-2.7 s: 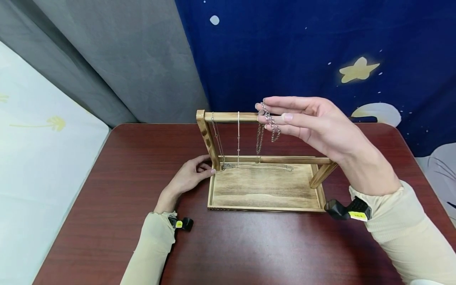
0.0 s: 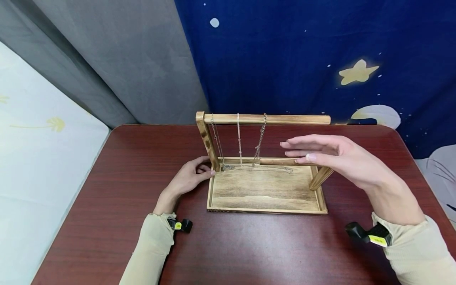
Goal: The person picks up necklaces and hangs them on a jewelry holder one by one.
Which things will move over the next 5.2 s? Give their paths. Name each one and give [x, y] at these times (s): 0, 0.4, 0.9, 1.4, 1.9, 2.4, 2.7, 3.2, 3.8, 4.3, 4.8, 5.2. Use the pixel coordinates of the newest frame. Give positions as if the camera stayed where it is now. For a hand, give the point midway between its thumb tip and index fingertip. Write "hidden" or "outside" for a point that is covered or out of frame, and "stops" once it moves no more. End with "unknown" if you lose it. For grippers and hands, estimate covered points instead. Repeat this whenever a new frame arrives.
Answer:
right hand: [294, 149] [301, 152] [306, 157] [310, 167] [301, 179] [289, 187] [287, 187] [280, 184] [277, 178] [274, 174] stops

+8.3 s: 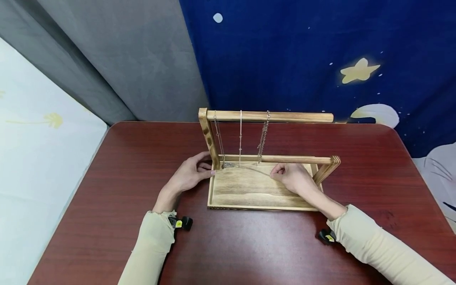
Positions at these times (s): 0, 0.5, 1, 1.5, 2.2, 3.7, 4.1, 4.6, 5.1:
thin pendant necklace: [257, 170] [258, 171] [257, 173] [258, 175] [264, 179] [281, 185] [288, 184] [297, 181] [311, 176]
right hand: [270, 176] [269, 175] [268, 175] [267, 176] [269, 178] [281, 183] [288, 177] [300, 172] [317, 167]

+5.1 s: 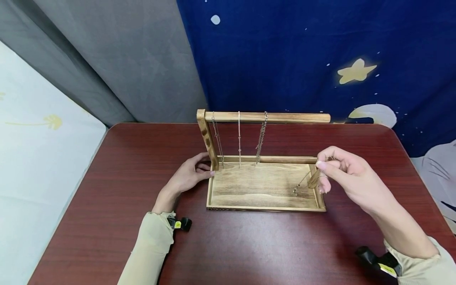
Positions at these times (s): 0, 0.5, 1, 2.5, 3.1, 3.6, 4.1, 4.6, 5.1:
thin pendant necklace: [309, 177] [320, 174] [335, 170] [348, 146] [338, 136] [330, 135] [319, 132] [317, 131] [310, 134]
right hand: [315, 167] [328, 163] [345, 158] [357, 133] [347, 123] [341, 117] [331, 109] [327, 107] [319, 113]

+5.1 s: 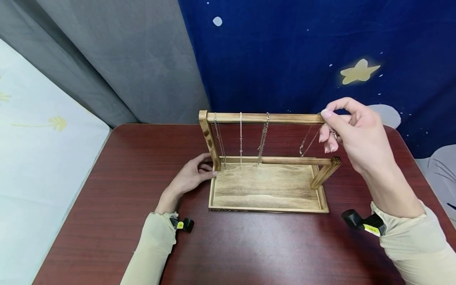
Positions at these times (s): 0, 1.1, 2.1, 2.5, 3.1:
thin pendant necklace: [312, 135] [288, 135] [283, 135] [282, 140] [275, 141]
right hand: [321, 113] [294, 118] [283, 126] [285, 131] [289, 139]

